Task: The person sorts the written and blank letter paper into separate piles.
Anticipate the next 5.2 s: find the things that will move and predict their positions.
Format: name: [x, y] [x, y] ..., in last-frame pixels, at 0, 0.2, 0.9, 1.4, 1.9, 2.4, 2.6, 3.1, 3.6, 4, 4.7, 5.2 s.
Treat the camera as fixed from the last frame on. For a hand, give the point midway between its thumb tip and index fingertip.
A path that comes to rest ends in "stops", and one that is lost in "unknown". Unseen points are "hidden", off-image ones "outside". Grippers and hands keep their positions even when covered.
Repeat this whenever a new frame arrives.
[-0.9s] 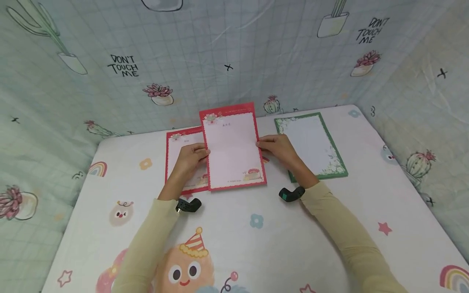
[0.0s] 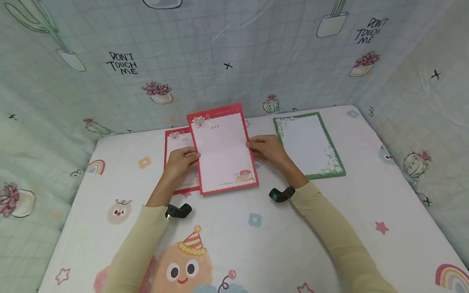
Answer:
red-bordered letter paper: [223, 150] [220, 150] [212, 152] [208, 152] [202, 153] [197, 154] [193, 154] [186, 154] [188, 157] stops
left hand: [197, 151] [194, 151] [184, 153] [180, 153] [174, 154] [170, 154] [166, 155] [159, 154] stops
right hand: [246, 144] [243, 144] [234, 146] [231, 146] [225, 146] [221, 148] [216, 147] [210, 149] stops

